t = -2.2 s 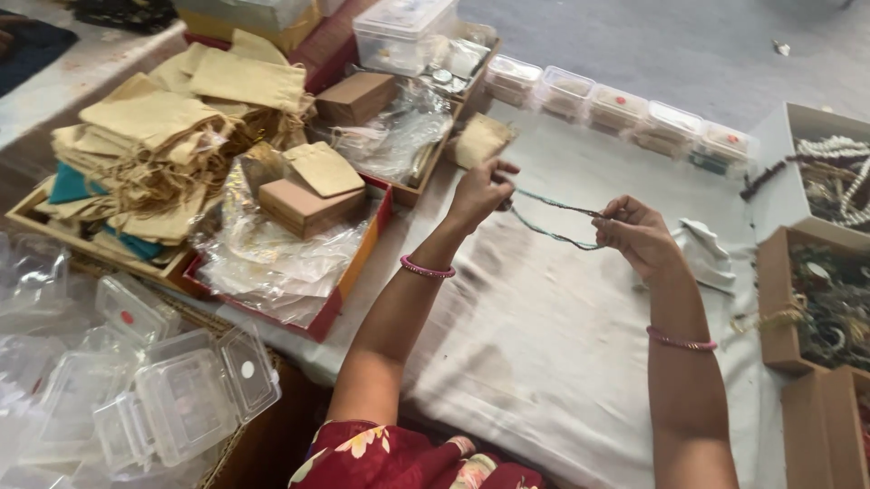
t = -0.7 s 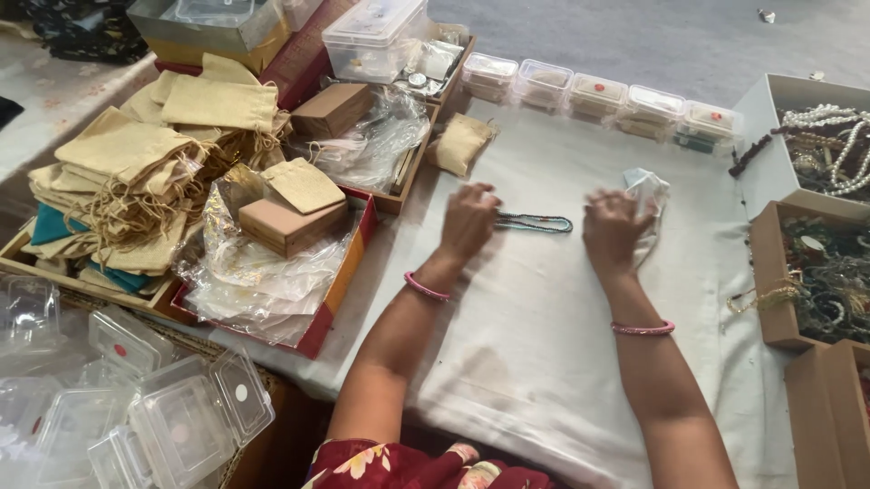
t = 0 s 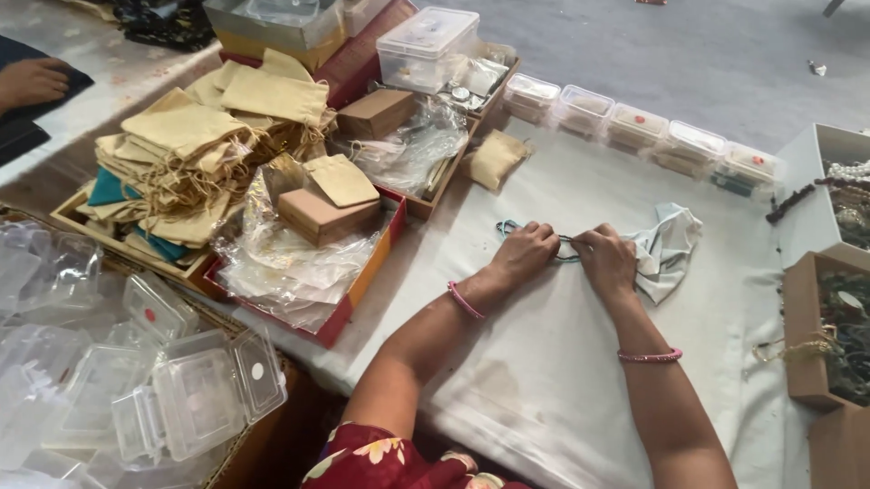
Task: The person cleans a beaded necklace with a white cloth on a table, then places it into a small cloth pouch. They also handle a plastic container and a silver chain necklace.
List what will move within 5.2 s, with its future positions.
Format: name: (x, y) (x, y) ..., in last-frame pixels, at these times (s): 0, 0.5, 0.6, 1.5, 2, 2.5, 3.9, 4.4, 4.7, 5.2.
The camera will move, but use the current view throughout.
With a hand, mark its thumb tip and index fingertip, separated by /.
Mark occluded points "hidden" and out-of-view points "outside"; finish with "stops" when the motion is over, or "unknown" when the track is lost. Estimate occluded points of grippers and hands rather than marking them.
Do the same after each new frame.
teal and dark beaded necklace: (546, 244) (567, 235) (570, 241) (553, 263) (578, 244) (577, 245) (546, 234) (560, 236) (598, 243) (553, 238)
white cleaning cloth: (666, 250) (666, 250) (666, 250) (666, 250) (666, 250) (666, 250) (578, 203) (602, 199) (538, 208) (590, 194)
left hand: (552, 250)/(550, 246) (513, 205)/(524, 192) (512, 204)/(522, 190) (570, 221)/(587, 211) (573, 213)/(562, 233) (553, 201)/(556, 222) (528, 225)/(526, 208) (529, 228)/(524, 210) (530, 233)/(523, 210) (532, 226)/(528, 214)
right hand: (573, 244)/(575, 241) (631, 226)/(638, 224) (660, 227)/(670, 226) (568, 247)/(567, 238) (617, 238)/(608, 232) (612, 241)/(615, 229) (589, 243)/(576, 207) (597, 225)/(594, 209) (544, 234)/(532, 216) (576, 225)/(581, 203)

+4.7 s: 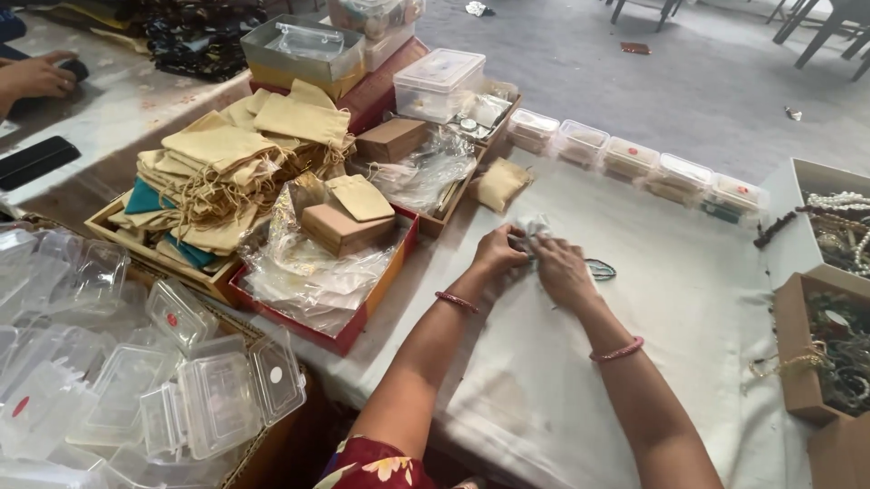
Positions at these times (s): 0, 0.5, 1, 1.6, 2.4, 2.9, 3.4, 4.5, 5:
teal and dark beaded necklace: (593, 269) (550, 264) (565, 265) (558, 264) (557, 264) (548, 264) (544, 264) (542, 262) (556, 263)
white cleaning cloth: (536, 234) (585, 222) (629, 236) (588, 244) (604, 237) (577, 248) (539, 251) (553, 228) (611, 252)
left hand: (527, 258)/(520, 236) (529, 251)/(525, 240) (525, 255)/(523, 240) (523, 260)/(508, 250) (525, 268)/(508, 258) (517, 258)/(505, 250) (520, 261)/(508, 245) (517, 251)/(518, 240) (512, 252)/(512, 246)
right hand: (541, 259)/(529, 241) (572, 251)/(576, 230) (616, 257)/(625, 245) (599, 258)/(602, 255) (606, 255)/(609, 240) (587, 263)/(592, 260) (555, 267)/(546, 260) (570, 264)/(560, 250) (611, 258)/(610, 257)

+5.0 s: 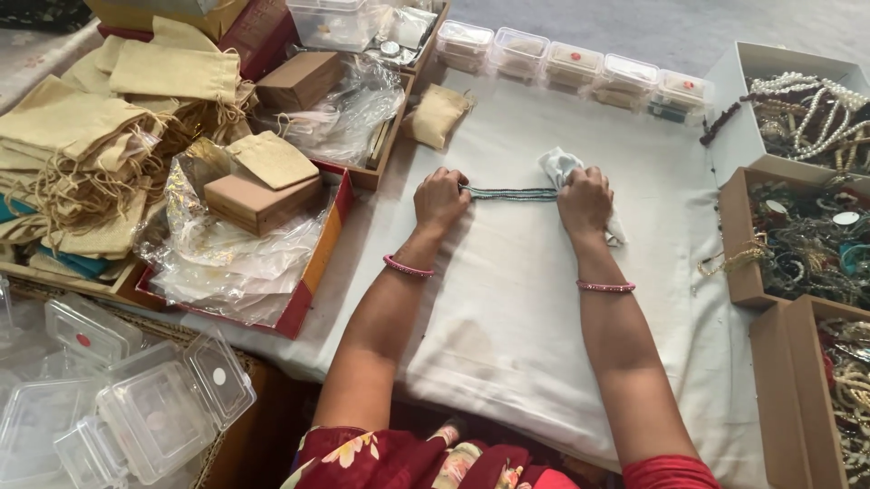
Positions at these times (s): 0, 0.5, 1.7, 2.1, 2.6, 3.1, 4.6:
teal and dark beaded necklace: (513, 194) (490, 193) (487, 197) (493, 195) (491, 193) (504, 194) (475, 188)
white cleaning cloth: (567, 175) (527, 188) (609, 196) (609, 196) (609, 196) (609, 196) (488, 178)
left hand: (466, 190)/(466, 183) (460, 185)/(453, 179) (475, 192)/(470, 186) (477, 178)/(471, 177) (470, 176)/(477, 173) (489, 181)/(492, 171) (450, 184)/(445, 177)
right hand: (567, 181)/(566, 180) (529, 190)/(519, 193) (502, 204)/(493, 205) (518, 195)/(516, 196) (498, 188)/(500, 190) (491, 201)/(500, 168) (468, 218)/(476, 178)

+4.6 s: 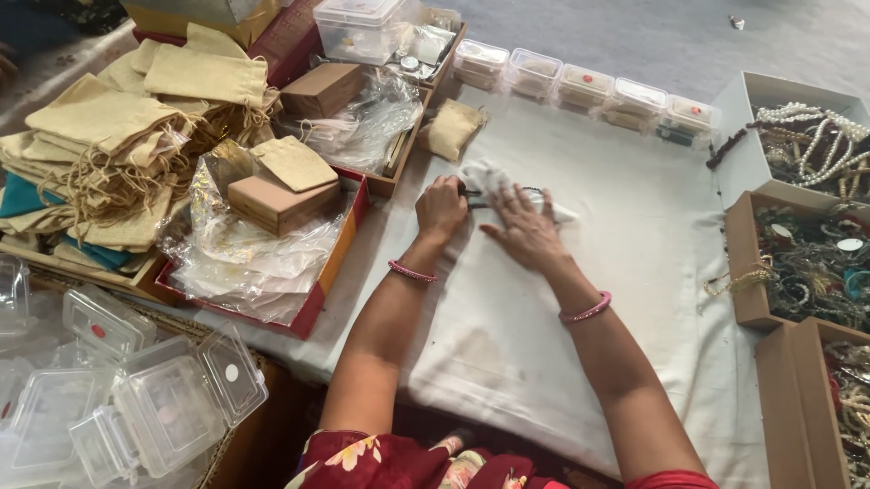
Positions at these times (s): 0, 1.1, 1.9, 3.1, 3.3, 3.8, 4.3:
teal and dark beaded necklace: (485, 200) (508, 201) (511, 204) (500, 201) (513, 201) (494, 204) (553, 199)
white cleaning cloth: (500, 190) (568, 179) (555, 167) (533, 173) (567, 173) (527, 189) (486, 181)
right hand: (479, 228)/(487, 190) (541, 195)/(564, 189) (550, 185)/(558, 180) (520, 196)/(529, 186) (550, 195)/(559, 186) (524, 210)/(526, 202) (480, 224)/(488, 188)

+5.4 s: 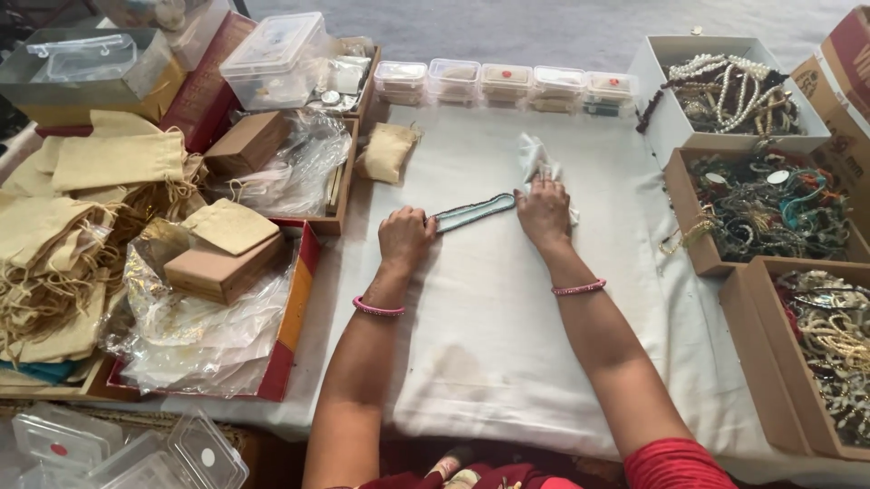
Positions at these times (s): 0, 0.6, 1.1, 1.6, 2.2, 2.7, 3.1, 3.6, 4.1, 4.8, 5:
teal and dark beaded necklace: (474, 212) (466, 214) (497, 199) (464, 211) (469, 211) (465, 205) (491, 206) (475, 209) (457, 215) (477, 208) (466, 206)
white cleaning cloth: (540, 166) (500, 170) (439, 197) (498, 152) (505, 164) (502, 169) (435, 204) (516, 174) (465, 177) (568, 182) (568, 182)
left hand: (435, 218)/(423, 224) (437, 218)/(426, 222) (434, 219)/(426, 220) (439, 217)/(427, 218) (440, 212)/(429, 220) (440, 211)/(429, 215) (451, 238)/(427, 225) (438, 212)/(429, 218) (437, 215)/(428, 220) (446, 203)/(437, 206) (436, 195)/(432, 197)
right hand: (509, 192)/(534, 178) (494, 198)/(509, 176) (440, 247)/(434, 209) (488, 192)/(497, 163) (495, 190)/(503, 172) (477, 203)/(499, 178) (435, 245)/(439, 208) (506, 199)/(522, 186) (456, 225)/(473, 189) (512, 202)/(505, 184) (506, 219)/(502, 211)

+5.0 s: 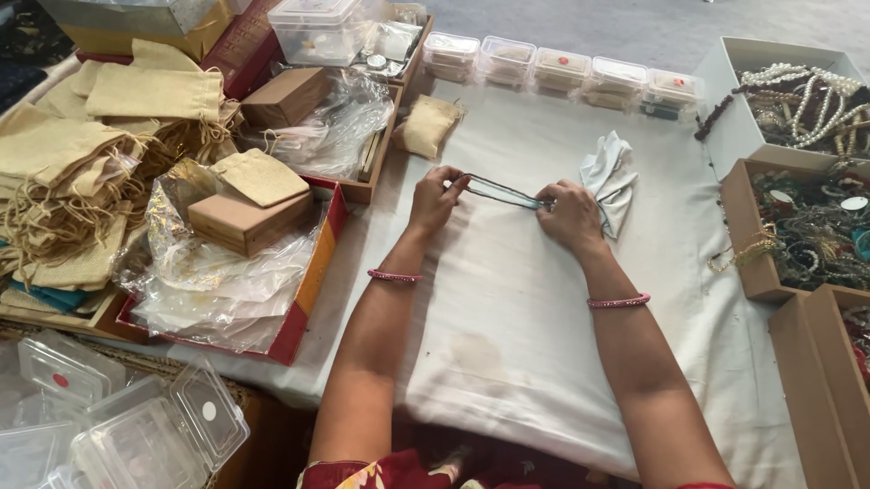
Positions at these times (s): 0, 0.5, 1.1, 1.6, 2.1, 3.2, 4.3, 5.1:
teal and dark beaded necklace: (500, 192) (514, 192) (498, 192) (547, 184) (511, 196) (515, 193) (522, 197) (484, 194)
white cleaning cloth: (609, 179) (611, 161) (503, 163) (488, 182) (525, 145) (566, 170) (563, 177) (597, 191)
left hand: (472, 177)/(466, 178) (473, 203)/(478, 199) (478, 205)/(473, 200) (476, 212)/(475, 207) (478, 209)/(475, 206) (473, 205)/(474, 198) (477, 206)/(477, 199) (476, 164)/(469, 180)
right hand: (540, 210)/(536, 201) (595, 186)/(588, 169) (503, 201)/(502, 183) (519, 197)/(493, 174) (548, 171)/(538, 164) (578, 185)/(565, 181) (589, 187)/(573, 185) (511, 177)/(519, 171)

